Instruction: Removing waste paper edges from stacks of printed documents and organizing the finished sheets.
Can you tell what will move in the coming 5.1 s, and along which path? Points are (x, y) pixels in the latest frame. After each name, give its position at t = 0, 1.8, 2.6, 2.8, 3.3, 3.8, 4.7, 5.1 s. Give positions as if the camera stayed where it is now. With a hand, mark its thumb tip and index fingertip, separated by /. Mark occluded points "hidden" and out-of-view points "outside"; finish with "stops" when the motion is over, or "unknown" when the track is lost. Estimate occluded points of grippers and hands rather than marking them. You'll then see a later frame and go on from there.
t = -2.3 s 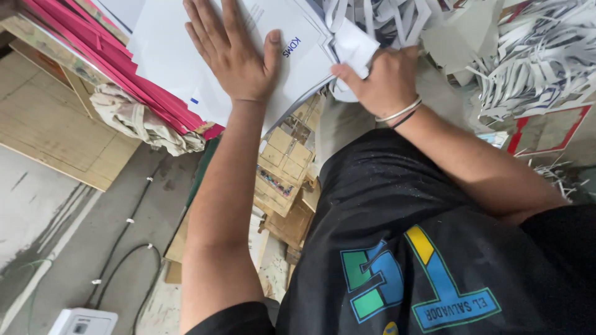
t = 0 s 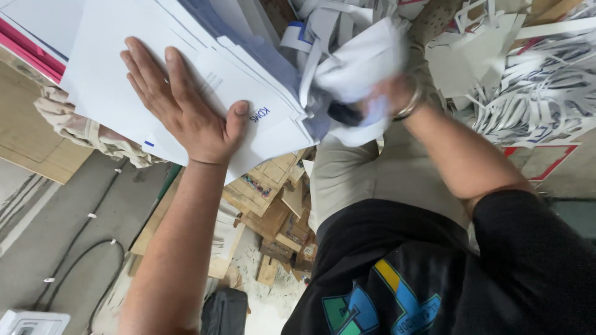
stack of white KDMS die-cut sheets: (191, 79) (208, 110) (197, 112) (200, 111) (197, 103) (200, 106) (200, 107) (191, 106)
bunch of white paper trim strips: (354, 61) hidden (372, 109) (377, 97) (530, 79) (498, 174) stops
left hand: (240, 103)/(171, 58) (251, 93)/(183, 45) (252, 95)/(183, 48) (249, 96)/(182, 48) (240, 95)/(174, 46) (246, 90)/(181, 46) (176, 145)/(147, 131) (170, 134)/(143, 110)
right hand: (386, 87)/(369, 81) (317, 105)/(313, 71) (304, 93)/(328, 102) (322, 80)/(329, 99) outside (343, 92)/(332, 81) (260, 92)/(281, 65) (237, 111)/(249, 63)

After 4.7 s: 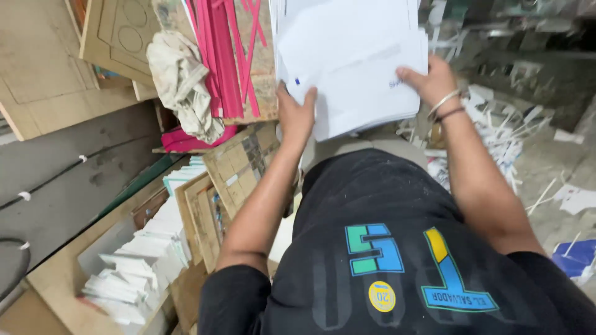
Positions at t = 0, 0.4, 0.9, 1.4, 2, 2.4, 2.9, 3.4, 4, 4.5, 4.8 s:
stack of white KDMS die-cut sheets: (349, 70) (350, 64) (367, 67) (390, 65) (394, 55) (394, 78) (407, 72) (377, 91) (399, 91) (401, 81) (396, 88)
left hand: (314, 90)/(277, 80) (317, 80)/(287, 63) (337, 92)/(315, 79) (346, 107)/(312, 70) (351, 89)/(330, 69) (412, 162)/(322, 90) (415, 85)/(416, 66) (340, 113)/(321, 97) (406, 92)/(416, 67) (417, 96)/(428, 65) (423, 91)/(430, 66)
right hand: (402, 68)/(408, 64) (396, 69)/(403, 51) (415, 60)/(410, 49) (426, 67)/(435, 11) (417, 45)/(432, 18) (429, 58)/(431, 37) (425, 60)/(445, 6) (446, 79)/(445, 47) (460, 92)/(465, 48) (479, 68)/(482, 58) (467, 59)/(469, 53)

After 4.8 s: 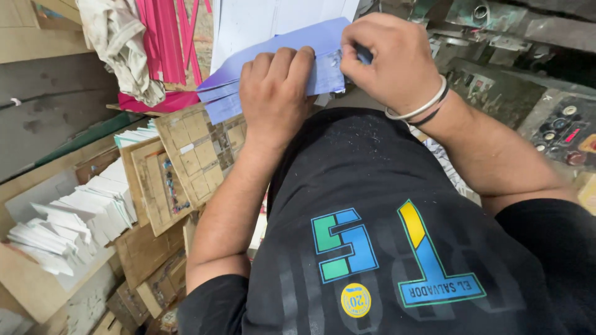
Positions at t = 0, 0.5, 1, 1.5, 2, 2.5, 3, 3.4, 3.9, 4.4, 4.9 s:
stack of white KDMS die-cut sheets: (277, 70) (270, 76) (268, 73) (272, 72) (275, 73) (275, 72) (270, 75) (271, 74) (268, 74) stops
left hand: (309, 79)/(307, 52) (303, 71)/(300, 60) (305, 73)/(300, 59) (300, 69)/(299, 62) (302, 66)/(300, 69) (300, 68)/(298, 68) (304, 68)/(302, 67) (305, 70)/(301, 66) (303, 70)/(300, 71) (304, 68)/(299, 68) (304, 65)/(299, 72)
right hand: (347, 51)/(349, 45) (353, 64)/(347, 52) (347, 64)/(346, 55) (334, 94)/(344, 76) (330, 96)/(335, 97) (378, 79)/(381, 56) (324, 86)/(320, 83) (365, 45)/(367, 46) (344, 52)/(347, 51) (328, 74)/(324, 68) (327, 78)/(334, 80)

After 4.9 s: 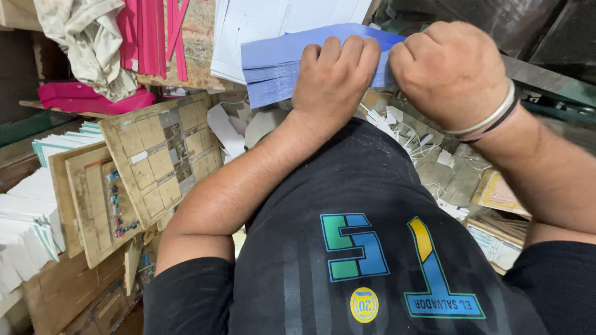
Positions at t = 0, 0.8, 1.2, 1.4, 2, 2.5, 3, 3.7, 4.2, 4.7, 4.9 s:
stack of white KDMS die-cut sheets: (319, 61) (323, 57) (355, 48) (353, 45) (345, 50) (323, 55) (183, 50) outside outside stops
left hand: (362, 55)/(358, 61) (363, 54)/(362, 51) (361, 63)/(369, 36) (367, 63)/(366, 34) (356, 58)/(362, 41) (346, 47)/(346, 44) (123, 62)/(95, 45) outside (142, 8)/outside (219, 62)/(200, 47) (219, 60)/(197, 42)
right hand: (405, 65)/(414, 67) (361, 113)/(406, 34) (395, 111)/(414, 96) (387, 82)/(411, 47) (436, 11)/(416, 18) (360, 55)/(365, 22) (266, 63)/(262, 13) (258, 42)/(269, 5) (357, 30)/outside outside outside

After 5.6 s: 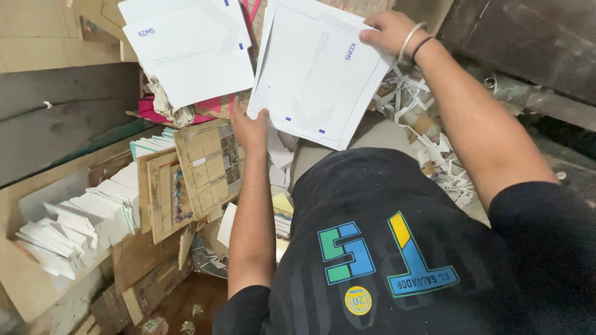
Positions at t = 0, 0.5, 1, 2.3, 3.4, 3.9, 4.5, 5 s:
stack of white KDMS sheets with borders: (319, 73) (368, 100) (344, 102) (336, 113) (365, 132) (386, 177) (313, 128) (304, 121)
left hand: (266, 108)/(237, 95) (316, 91)/(292, 89) (295, 62)/(298, 71) (316, 111)/(304, 105) (330, 130)/(326, 114) (332, 158)/(330, 139) (281, 103)/(276, 98) (320, 98)/(312, 64)
right hand: (363, 36)/(370, 31) (419, 93)/(415, 83) (398, 100)/(421, 86) (410, 7)/outside (421, 87)/(398, 83) (413, 142)/(406, 144) (362, 86)/(371, 84) (339, 96)/(343, 83)

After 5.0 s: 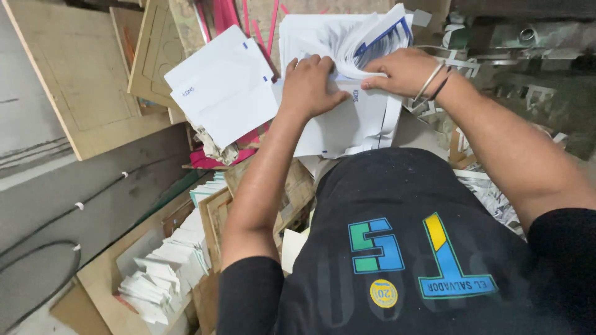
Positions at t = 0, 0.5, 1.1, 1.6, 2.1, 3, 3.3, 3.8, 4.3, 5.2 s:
stack of white KDMS sheets with borders: (335, 116) (335, 111) (330, 118) (322, 124) (327, 121) (321, 120) (326, 118) (322, 124) stops
left hand: (344, 94)/(328, 66) (350, 99)/(339, 82) (343, 100)/(338, 101) (347, 106)/(338, 98) (345, 105)/(335, 100) (338, 116)/(335, 113) (338, 114)/(335, 108) (342, 113)/(339, 112) (345, 110)/(343, 108) (343, 120)/(339, 119)
right hand: (362, 87)/(363, 74) (343, 81)/(365, 73) (344, 76)/(363, 82) (357, 56)/(357, 64) (361, 82)/(362, 64) (368, 115)/(368, 101) (366, 116)/(371, 100) (352, 118)/(358, 89) (360, 92)/(365, 90) (384, 119)/(376, 103)

